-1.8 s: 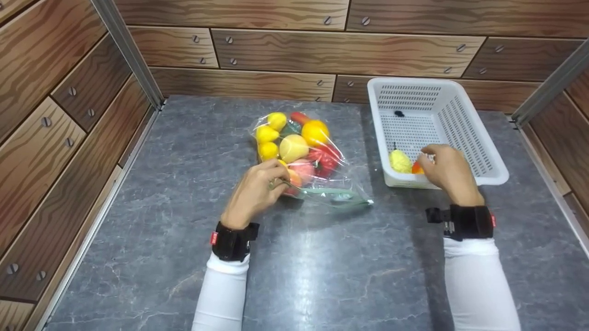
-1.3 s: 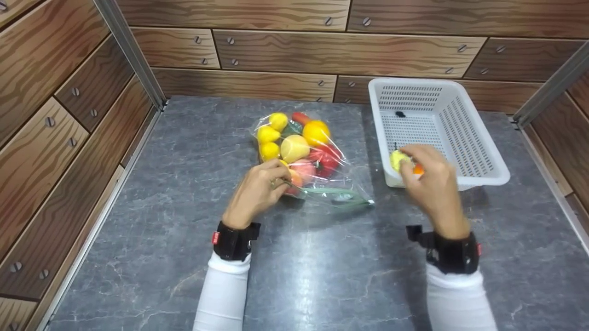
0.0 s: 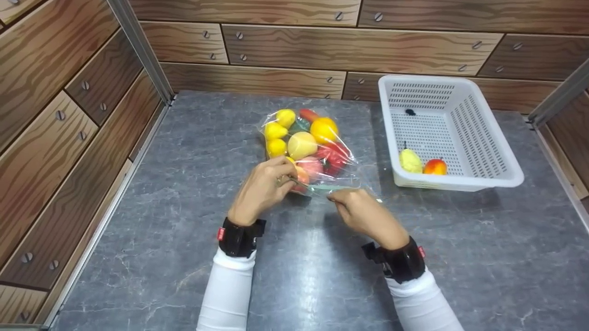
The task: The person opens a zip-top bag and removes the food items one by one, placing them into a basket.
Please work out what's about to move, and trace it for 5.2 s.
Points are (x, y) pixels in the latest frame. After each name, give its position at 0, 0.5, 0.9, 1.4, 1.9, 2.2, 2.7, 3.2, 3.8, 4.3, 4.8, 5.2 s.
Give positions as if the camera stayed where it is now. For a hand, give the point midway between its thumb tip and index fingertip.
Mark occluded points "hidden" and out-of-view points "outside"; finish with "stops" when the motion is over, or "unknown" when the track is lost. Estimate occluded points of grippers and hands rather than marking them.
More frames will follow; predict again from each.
red-yellow apple: (299, 177) (299, 177) (302, 178) (305, 181) (307, 183) (312, 187) (328, 194) (346, 195) (374, 191) (398, 178) (426, 161) (448, 155)
right hand: (338, 205) (319, 191) (306, 184) (303, 188) (305, 190) (312, 192) (333, 197) (347, 197) (379, 193) (405, 182) (432, 164) (453, 155)

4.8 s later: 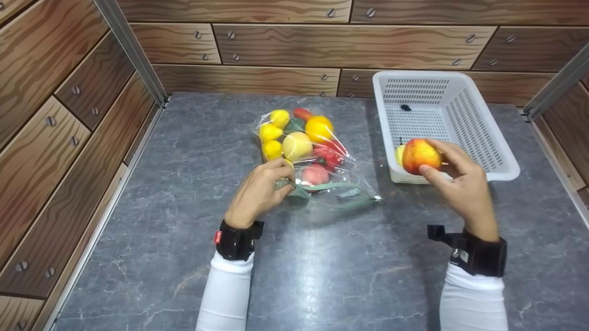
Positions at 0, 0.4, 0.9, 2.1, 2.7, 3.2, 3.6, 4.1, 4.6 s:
red-yellow apple: (421, 157) (444, 150) (456, 151) (452, 164) stops
right hand: (428, 160) (449, 150) (459, 150) (460, 158) (446, 141) (406, 161) (364, 189) (344, 202) (322, 188)

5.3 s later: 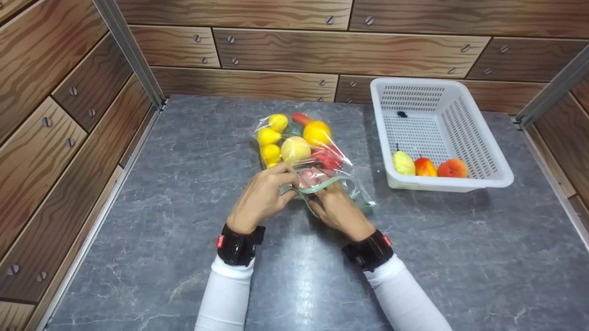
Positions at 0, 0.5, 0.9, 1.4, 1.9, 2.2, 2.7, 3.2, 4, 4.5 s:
pink peach: (311, 180) (313, 187) (318, 195) (324, 199) (336, 203) (347, 203) (364, 183) (385, 171) (449, 156) (473, 162)
right hand: (316, 196) (315, 198) (320, 198) (328, 200) (340, 204) (351, 203) (370, 186) (393, 174) (452, 156) (477, 161)

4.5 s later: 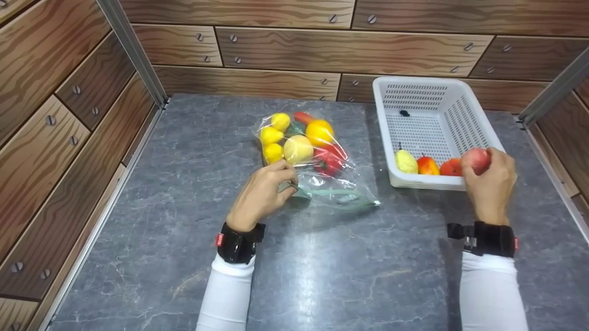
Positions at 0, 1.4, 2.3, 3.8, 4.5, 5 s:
pink peach: (476, 161) (457, 171) stops
right hand: (480, 160) (413, 163) (343, 208) (342, 180) (340, 176) (337, 174)

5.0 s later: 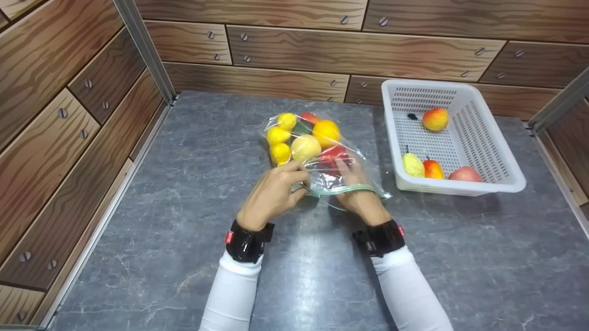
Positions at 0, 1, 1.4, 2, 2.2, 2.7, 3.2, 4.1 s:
red bell pepper: (334, 160) (335, 160) (333, 162) (330, 178) (332, 180) (338, 190) (343, 199) (360, 205)
right hand: (343, 176) (340, 172) (328, 167) (329, 184) (333, 186) (341, 192) (347, 203) (361, 203)

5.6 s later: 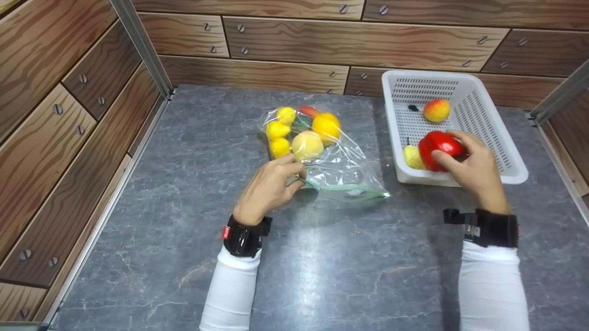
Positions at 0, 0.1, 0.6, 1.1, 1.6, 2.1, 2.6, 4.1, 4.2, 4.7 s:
red bell pepper: (440, 150) (446, 149) (456, 148) (454, 151) (453, 150) (433, 125) stops
right hand: (445, 147) (451, 145) (460, 147) (458, 148) (459, 150) (455, 147) (401, 167) (352, 199) (351, 199) (345, 199)

